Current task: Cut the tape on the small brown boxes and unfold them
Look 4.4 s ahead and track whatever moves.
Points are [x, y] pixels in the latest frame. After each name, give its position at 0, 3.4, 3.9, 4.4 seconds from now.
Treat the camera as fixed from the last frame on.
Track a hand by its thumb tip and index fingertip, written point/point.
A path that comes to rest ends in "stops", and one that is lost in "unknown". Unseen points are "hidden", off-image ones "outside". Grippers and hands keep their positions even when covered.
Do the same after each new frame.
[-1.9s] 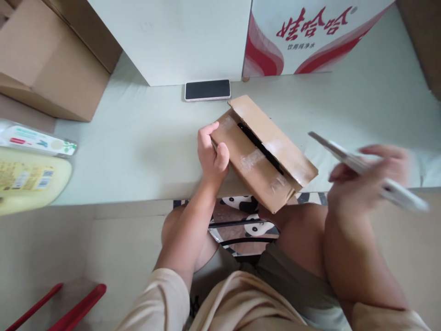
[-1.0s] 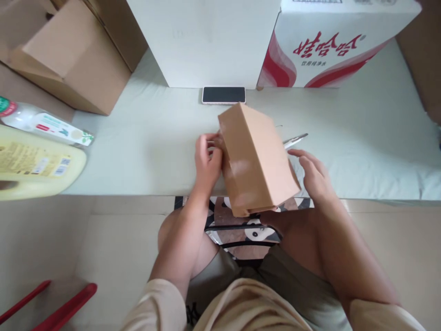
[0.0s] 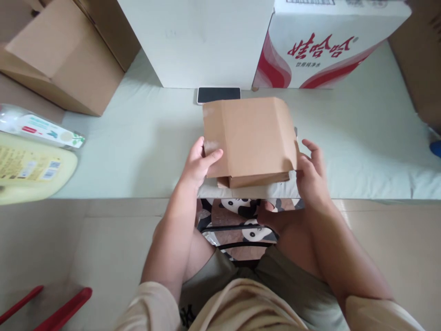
small brown cardboard box: [252, 141] [249, 133] [362, 154] [372, 68]
left hand: [224, 151]/[217, 140] [185, 127]/[195, 131] [206, 126]/[222, 137] [212, 127]/[226, 137]
right hand: [296, 157]/[299, 142] [330, 169]/[288, 163] [382, 196]/[398, 201] [392, 107]/[366, 127]

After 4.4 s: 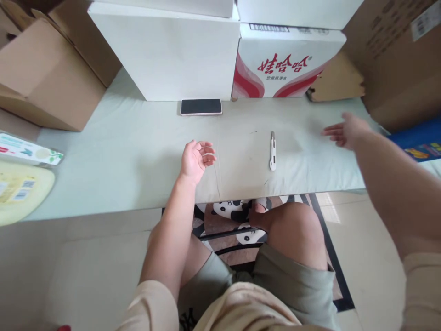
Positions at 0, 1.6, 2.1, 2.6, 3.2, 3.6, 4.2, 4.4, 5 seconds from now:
small brown cardboard box: [48, 81] [26, 103] [203, 163] [182, 146] [202, 147] [194, 133] [209, 117] [212, 117] [208, 142]
left hand: [197, 136]/[210, 145] [104, 158]/[121, 166] [97, 166]/[133, 149] [173, 150]/[183, 144] [176, 144]/[184, 140] [144, 137]/[152, 134] [174, 142]/[195, 141] [185, 141]/[200, 147] [190, 144]/[185, 135]
right hand: [348, 111]/[330, 129] [93, 115]/[85, 104] [245, 159]/[230, 146] unknown

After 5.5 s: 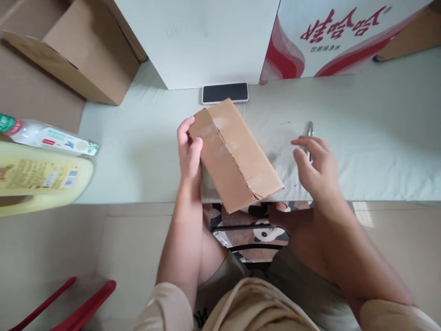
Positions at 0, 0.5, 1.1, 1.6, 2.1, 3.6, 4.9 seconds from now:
small brown cardboard box: [234, 154] [241, 157] [250, 158] [256, 159] [251, 159] stops
white utility knife: [309, 140] [286, 154] [326, 157] hidden [272, 169] [304, 190] hidden
left hand: [200, 142]/[191, 120] [207, 141]/[200, 121] [215, 143]/[208, 121] [224, 146]/[216, 123] [227, 144]/[219, 124] [226, 146]/[218, 126] [201, 136]/[210, 120]
right hand: [294, 152]/[285, 145] [291, 165]/[290, 162] [309, 156]/[312, 134] [321, 172]/[293, 154] [255, 165]/[249, 151] [287, 170]/[281, 180] unknown

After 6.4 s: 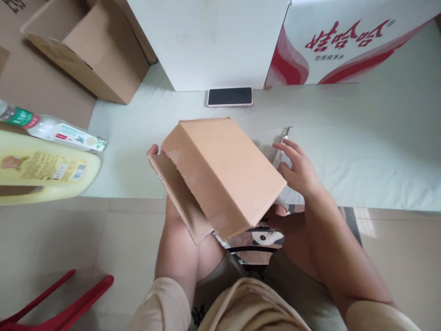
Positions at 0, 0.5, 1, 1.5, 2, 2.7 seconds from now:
small brown cardboard box: hidden [220, 170] [225, 166] [230, 159] [248, 133] [245, 128]
right hand: [281, 165]/[271, 146] [267, 187]/[261, 165] [268, 188]/[262, 156] [268, 192]/[264, 158] [259, 172]/[271, 147] [264, 165]/[275, 150]

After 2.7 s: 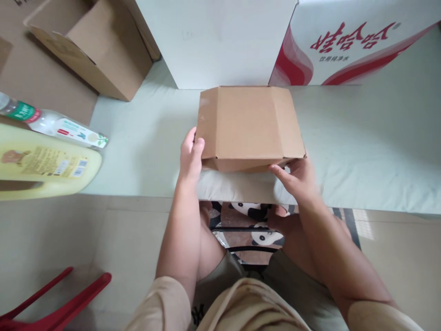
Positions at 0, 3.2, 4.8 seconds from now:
small brown cardboard box: [249, 127] [241, 123] [265, 139]
left hand: [199, 136]/[204, 127] [178, 122]/[185, 124] [216, 148]/[194, 127]
right hand: [267, 164]/[278, 150] [323, 139]/[290, 142] [298, 152]/[289, 150]

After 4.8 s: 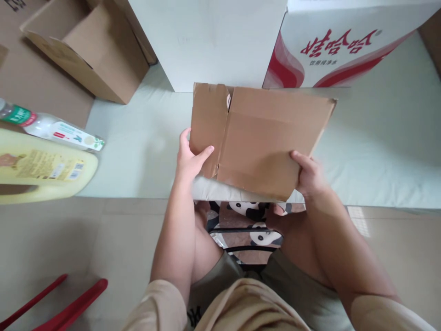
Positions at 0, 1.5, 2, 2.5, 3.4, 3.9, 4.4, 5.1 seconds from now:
small brown cardboard box: [260, 140] [408, 49] stops
small brown cardboard box: [91, 53] [91, 53] [91, 53] [91, 53] [211, 143] [250, 148] [239, 154] [225, 151]
left hand: [212, 149]/[191, 129] [191, 133]/[201, 137] [163, 139]/[189, 143] [138, 144]/[159, 146] [94, 163]/[107, 140] [174, 143]/[202, 135] [194, 131]/[194, 118] [166, 132]/[174, 126]
right hand: [291, 151]/[284, 149] [348, 127]/[341, 149] [271, 144]/[273, 154] [120, 102]/[124, 98] [222, 157]/[227, 147] [274, 165]/[266, 152] [277, 173]/[270, 152] [262, 166]/[264, 145]

